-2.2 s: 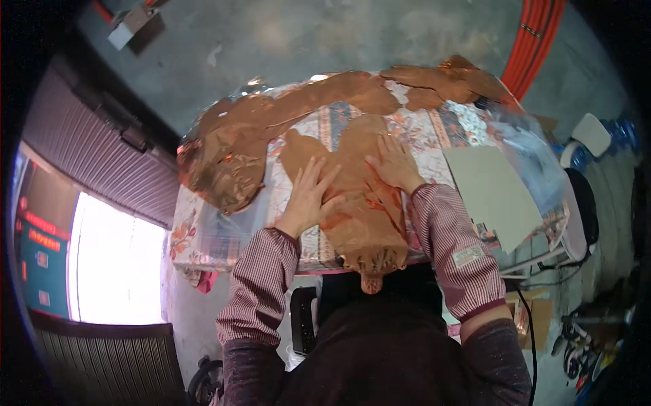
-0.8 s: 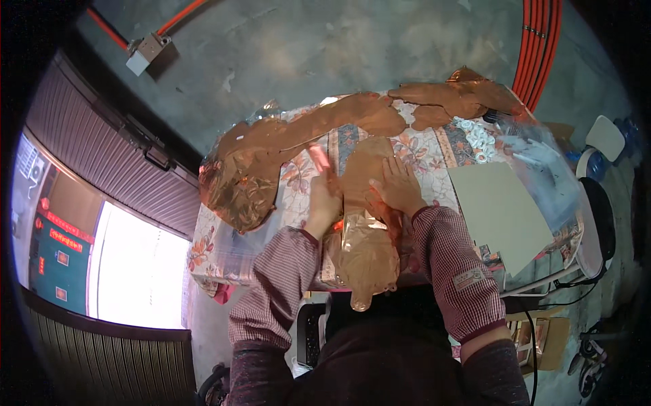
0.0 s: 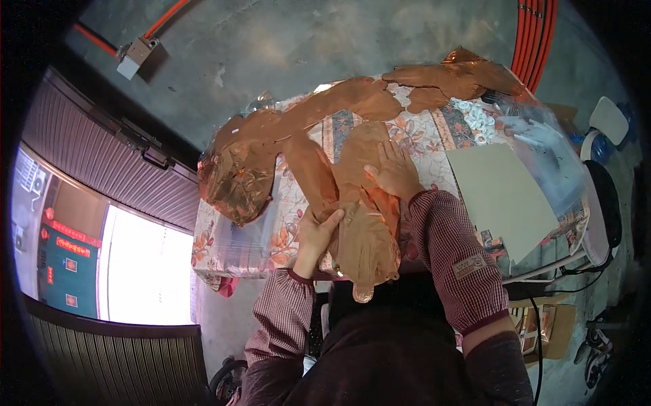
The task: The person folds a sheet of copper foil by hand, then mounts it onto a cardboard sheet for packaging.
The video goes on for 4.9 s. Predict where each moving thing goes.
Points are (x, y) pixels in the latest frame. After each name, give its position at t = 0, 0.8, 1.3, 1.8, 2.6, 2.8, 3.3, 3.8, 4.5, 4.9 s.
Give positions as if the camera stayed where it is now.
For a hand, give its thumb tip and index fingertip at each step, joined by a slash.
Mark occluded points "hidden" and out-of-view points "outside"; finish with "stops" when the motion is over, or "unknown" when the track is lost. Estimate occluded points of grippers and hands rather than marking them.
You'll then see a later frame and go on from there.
copper foil balloon sheet: (362, 203) (361, 202) (362, 201) (365, 202) (371, 201) (372, 202) (376, 205) (378, 205) stops
left hand: (338, 213)/(328, 204) (328, 191)/(311, 168) (342, 182)/(335, 172) (341, 249)/(341, 244) (350, 166)/(343, 149) (354, 173)/(350, 153) (358, 183)/(360, 167) (363, 182)/(364, 166) (366, 182)/(365, 167) (371, 191)/(367, 166)
right hand: (366, 166)/(380, 143) (363, 167)/(379, 143) (368, 169)/(378, 143) (369, 168)/(379, 142) (373, 168)/(380, 144) (371, 170)/(380, 144) (371, 171)/(382, 145) (404, 149)/(402, 149) (397, 159)/(398, 154) (394, 156)/(398, 152)

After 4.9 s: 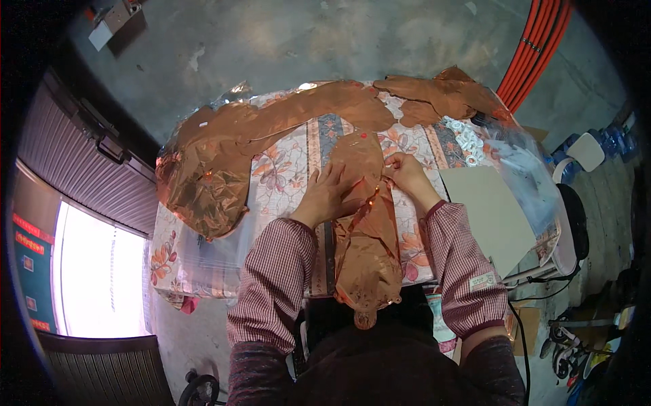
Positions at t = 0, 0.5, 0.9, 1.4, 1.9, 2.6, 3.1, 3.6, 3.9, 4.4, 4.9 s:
copper foil balloon sheet: (365, 216) (363, 217) (356, 221) (353, 220) (353, 220) (353, 218) (350, 221) (350, 221) (351, 221) (354, 219) (356, 221)
left hand: (358, 205)/(354, 178) (355, 208)/(355, 179) (345, 208)/(337, 182) (336, 264)/(327, 257) (335, 273)/(331, 271) (330, 216)/(330, 209) (319, 277)/(325, 266) (323, 222)/(327, 217) (319, 240)/(322, 230) (327, 259)/(329, 255) (346, 228)/(347, 192)
right hand: (382, 170)/(386, 165) (347, 157)/(340, 142) (342, 161)/(336, 144) (338, 160)/(333, 141) (335, 159)/(332, 142) unknown

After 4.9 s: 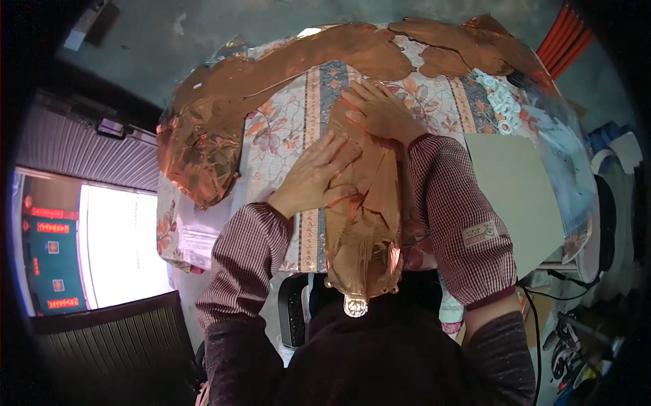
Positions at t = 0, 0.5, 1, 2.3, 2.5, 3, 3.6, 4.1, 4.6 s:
left hand: (352, 191)/(355, 149) (359, 189)/(361, 148) (365, 187)/(366, 146) (351, 174)/(337, 131) (354, 179)/(338, 134) (311, 262)/(333, 246) (371, 209)/(369, 166) (336, 193)/(343, 178) (363, 160)/(369, 146)
right hand: (349, 113)/(344, 90) (408, 170)/(404, 138) (406, 209)/(405, 175) (372, 129)/(369, 99) (366, 127)/(362, 100) unknown

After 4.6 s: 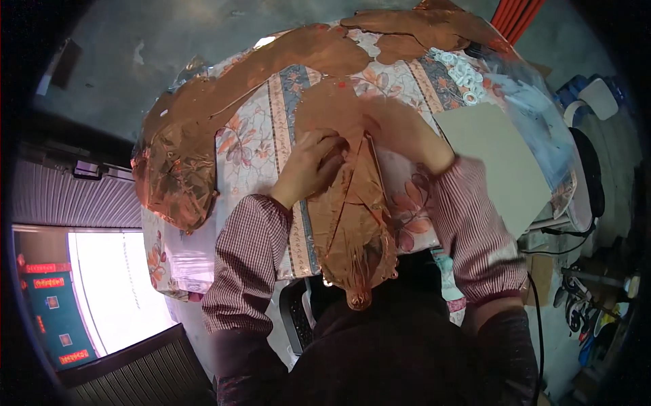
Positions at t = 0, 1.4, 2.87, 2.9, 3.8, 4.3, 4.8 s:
copper foil balloon sheet: (346, 181) (349, 188) (356, 198) (356, 198) (345, 143) (347, 142) (348, 138)
left hand: (340, 158)/(343, 142) (359, 174)/(361, 138) (328, 219)/(343, 203) (329, 219)/(344, 201) (326, 156)/(329, 166) (329, 152)/(329, 166) (332, 166)/(328, 149)
right hand: (364, 121)/(355, 101) (396, 257)/(379, 224) (385, 228)/(358, 204) (384, 225)/(358, 202) (381, 164)/(378, 133) (361, 170)/(366, 133) (363, 170)/(369, 132)

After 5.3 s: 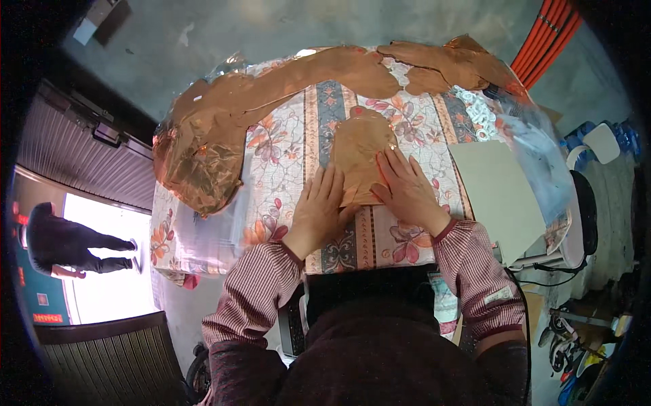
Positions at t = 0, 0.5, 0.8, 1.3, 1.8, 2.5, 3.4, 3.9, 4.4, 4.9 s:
left hand: (355, 207)/(338, 171) (335, 185)/(330, 167) (334, 182)/(330, 162) (329, 177)/(325, 162) (331, 175)/(325, 159) (335, 176)/(334, 163) (375, 186)/(368, 158) (315, 174)/(312, 161) (328, 167)/(325, 149) (324, 161)/(327, 151)
right hand: (375, 188)/(382, 153) (372, 187)/(381, 153) (384, 166)/(387, 143) (397, 153)/(399, 158) (391, 155)/(398, 152) (383, 162)/(387, 139) (375, 176)/(378, 148) unknown

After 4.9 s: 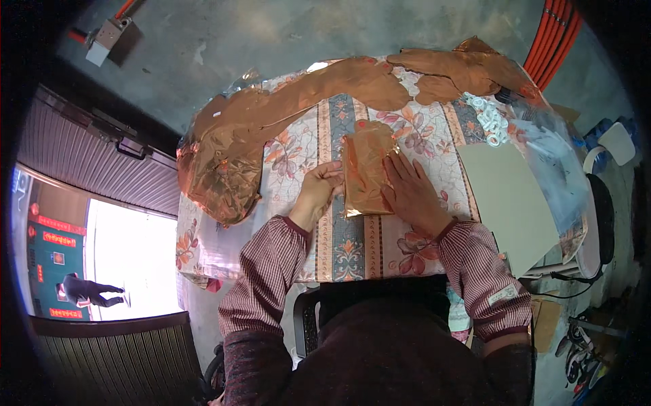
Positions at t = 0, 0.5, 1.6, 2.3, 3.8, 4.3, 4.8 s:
left hand: (338, 174)/(341, 164) (347, 180)/(347, 170) (344, 176)/(346, 176) (350, 171)/(350, 178) (351, 182)/(351, 168) (346, 178)/(346, 180) (350, 173)/(343, 168)

